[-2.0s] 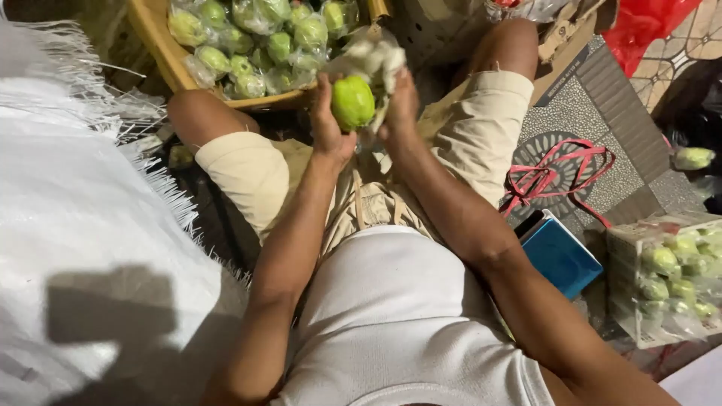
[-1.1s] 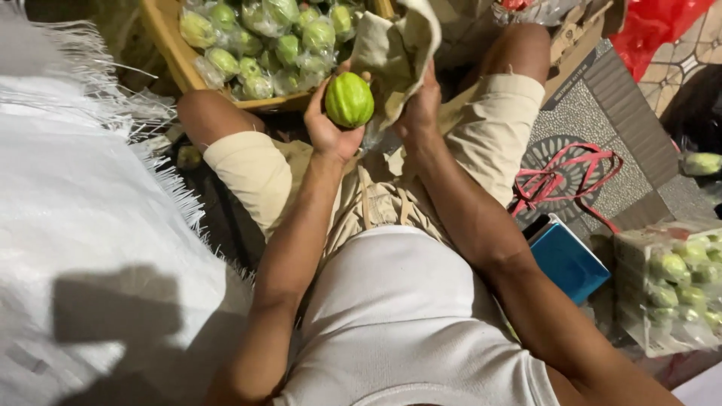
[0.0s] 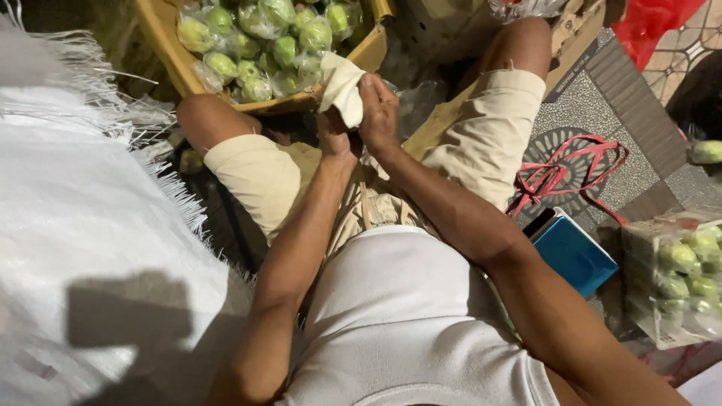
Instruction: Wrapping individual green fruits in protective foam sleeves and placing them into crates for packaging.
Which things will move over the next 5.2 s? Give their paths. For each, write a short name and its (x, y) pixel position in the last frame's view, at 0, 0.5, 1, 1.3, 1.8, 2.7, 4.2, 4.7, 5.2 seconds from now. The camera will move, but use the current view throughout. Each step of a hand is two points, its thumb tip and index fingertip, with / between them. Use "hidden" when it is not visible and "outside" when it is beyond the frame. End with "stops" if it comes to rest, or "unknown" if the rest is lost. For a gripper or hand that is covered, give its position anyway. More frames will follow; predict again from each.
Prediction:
ridged green guava: (355, 103) (350, 98) (358, 111) (348, 114) (394, 50) outside hidden hidden hidden
cream wiping cloth: (342, 86) (427, 47) (356, 69) (345, 81) (410, 90) (533, 9) outside outside outside
round green guava: (315, 36) (315, 36) (315, 36) (315, 36) (315, 36) (315, 36) (313, 31) (295, 22) (314, 67)
clear plastic wrapper: (317, 43) (317, 43) (317, 43) (317, 43) (317, 43) (317, 43) (316, 36) (299, 32) (320, 86)
left hand: (329, 87)/(345, 74) (329, 80)/(347, 63) (342, 95)/(353, 79) (329, 93)/(346, 78) (365, 28)/(398, 18) outside (318, 43)/(299, 11) (297, 18)/(287, 19) (307, 67)/(310, 58)
right hand: (365, 82)/(355, 92) (376, 78)/(369, 63) (391, 68)/(373, 74) (372, 79)/(360, 85) (425, 80)/(437, 56) outside outside outside (327, 73)/(326, 70)

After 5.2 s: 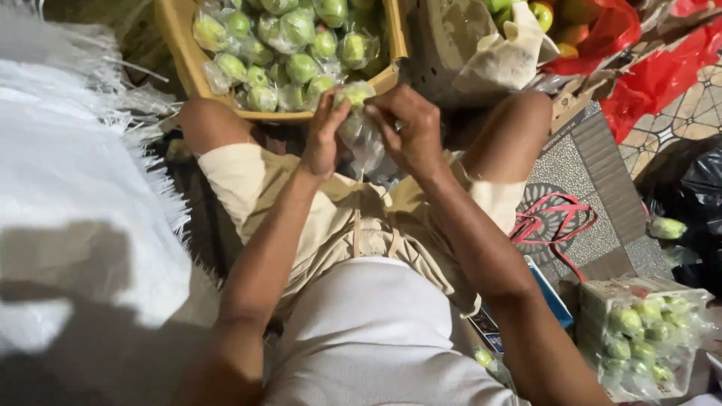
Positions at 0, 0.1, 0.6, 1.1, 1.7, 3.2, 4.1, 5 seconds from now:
round green guava: (354, 99) (355, 115) (361, 135) (373, 145) (341, 145) (332, 147) (352, 127) (365, 128)
clear plastic wrapper: (358, 118) (360, 134) (376, 150) (370, 136) (338, 128) (329, 129) (348, 105) (365, 98)
left hand: (346, 97)/(349, 87) (346, 110)/(353, 114) (365, 128)/(357, 95) (365, 124)/(383, 124) (312, 101)/(330, 105) (320, 109)/(333, 103) (336, 119)/(344, 105) (336, 105)/(350, 98)
right hand: (368, 109)/(367, 106) (372, 112)/(368, 121) (396, 121)/(388, 130) (396, 120)/(390, 132) (364, 152)/(380, 127) (334, 173)/(346, 170) (357, 129)/(361, 117) (391, 113)/(392, 117)

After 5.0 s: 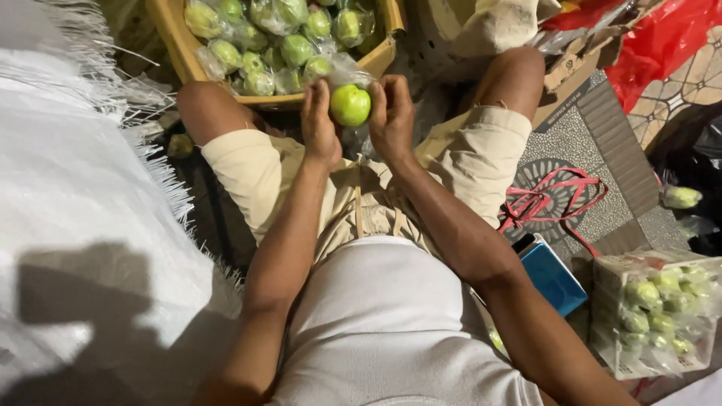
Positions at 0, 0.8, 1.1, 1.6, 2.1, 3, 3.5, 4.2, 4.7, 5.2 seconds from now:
cream wiping cloth: (502, 23) (497, 23) (524, 16) (441, 98) (331, 137) (356, 88) (377, 97) (374, 99) (360, 87) (319, 100)
round green guava: (350, 105) (344, 112) (349, 116) (349, 132) (352, 124) (357, 105) (358, 123) (345, 109) (349, 107) (345, 112)
clear plastic wrapper: (347, 74) (408, 118) (408, 118) hidden hidden hidden hidden hidden hidden hidden
left hand: (319, 84)/(334, 77) (328, 96)/(348, 86) (342, 106)/(353, 92) (339, 99)/(361, 105) (342, 97)/(359, 95) (358, 110)/(365, 94) (342, 103)/(369, 97) (319, 92)/(356, 90) (335, 89)/(358, 77) (326, 97)/(349, 93)
right hand: (375, 87)/(377, 92) (488, 52)/(487, 15) (553, 33)/(567, 20) (505, 69)/(492, 51) (355, 117)/(369, 95) (378, 92)/(367, 120) (370, 116)/(366, 114) (375, 120)/(368, 123) (384, 93)/(366, 90) (340, 122)/(325, 101)

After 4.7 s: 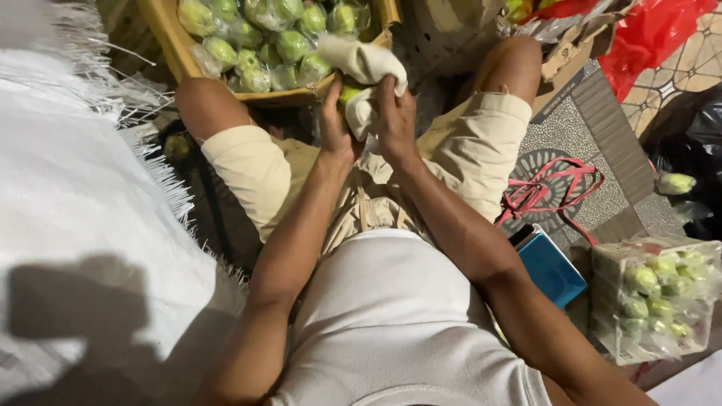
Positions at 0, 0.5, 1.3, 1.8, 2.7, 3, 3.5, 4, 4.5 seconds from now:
cream wiping cloth: (365, 73) (323, 87) (334, 96) (439, 65) (416, 66) (371, 70) (399, 108) (446, 71) (519, 14)
round green guava: (352, 97) (348, 102) (342, 110) (328, 93) (349, 103) (371, 109) outside hidden hidden
left hand: (338, 79)/(361, 67) (329, 88)/(352, 83) (335, 91)/(349, 82) (298, 70)/(330, 68) (333, 75)/(359, 76) (361, 88)/(372, 82) outside outside (316, 54)/(311, 33)
right hand: (388, 82)/(370, 79) (344, 111)/(329, 89) (360, 88)/(345, 93) (478, 65)/(448, 46) (414, 93)/(411, 101) (407, 78)/(390, 68) (421, 83)/(404, 90) (406, 95)/(396, 91) (479, 57)/(522, 21)

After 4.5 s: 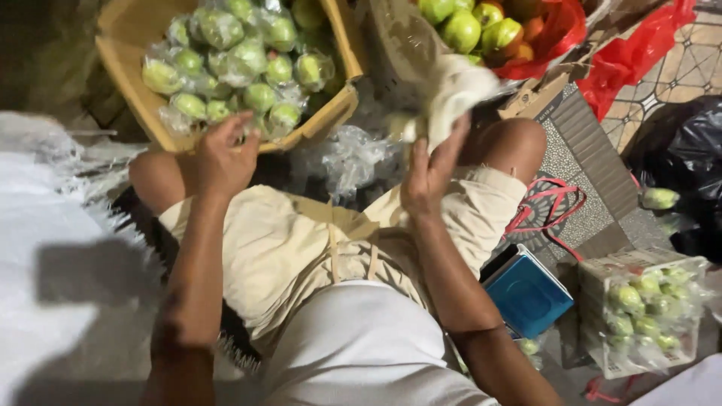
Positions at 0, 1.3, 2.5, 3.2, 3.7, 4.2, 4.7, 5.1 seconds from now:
cream wiping cloth: (451, 99) (437, 96) stops
blemished green guava: (284, 116) (274, 129) (326, 198) (327, 199) (330, 198) (315, 191) (331, 190) (332, 210)
clear plastic wrapper: (284, 121) (268, 153) (327, 201) (327, 192) (335, 212) (324, 204) (329, 186) (316, 194)
left hand: (261, 135)/(253, 115) (258, 132)/(264, 99) (337, 199)/(324, 163) (319, 175)/(333, 171) (314, 171)/(330, 165) (297, 159)/(336, 162) (354, 203)/(318, 149) (306, 184)/(324, 146)
right hand: (418, 139)/(456, 103) (318, 165)/(320, 136) (339, 187)/(340, 178) (333, 189)/(345, 189) (359, 167)/(357, 154) (330, 202)/(334, 198) (351, 176)/(357, 180) (339, 193)/(337, 165)

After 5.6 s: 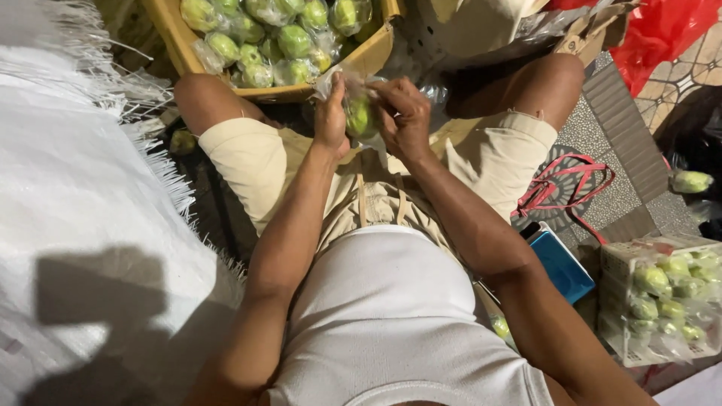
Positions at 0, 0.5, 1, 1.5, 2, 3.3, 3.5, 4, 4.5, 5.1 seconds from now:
blemished green guava: (360, 115) (283, 78) (351, 131) (372, 105) (372, 93) (358, 102) (371, 97) (361, 91) (348, 83) (352, 86)
clear plastic wrapper: (350, 96) (299, 93) (351, 103) (374, 80) (373, 83) (373, 72) (385, 65) (426, 89) (408, 115) (397, 112)
left hand: (335, 78)/(359, 76) (235, 60)/(260, 55) (337, 70)/(363, 59) (367, 92)/(368, 72) (355, 82)/(361, 73) (345, 82)/(349, 52) (348, 76)/(372, 63) (350, 86)/(362, 67) (335, 81)/(341, 56) (346, 74)/(358, 67)
right hand: (373, 102)/(366, 88) (348, 139)/(347, 145) (362, 110)/(362, 105) (389, 83)/(390, 85) (390, 90)/(381, 81) (383, 83)/(379, 80) (395, 78)/(393, 67) (447, 75)/(435, 59) (421, 117)/(409, 95) (495, 23)/(496, 44)

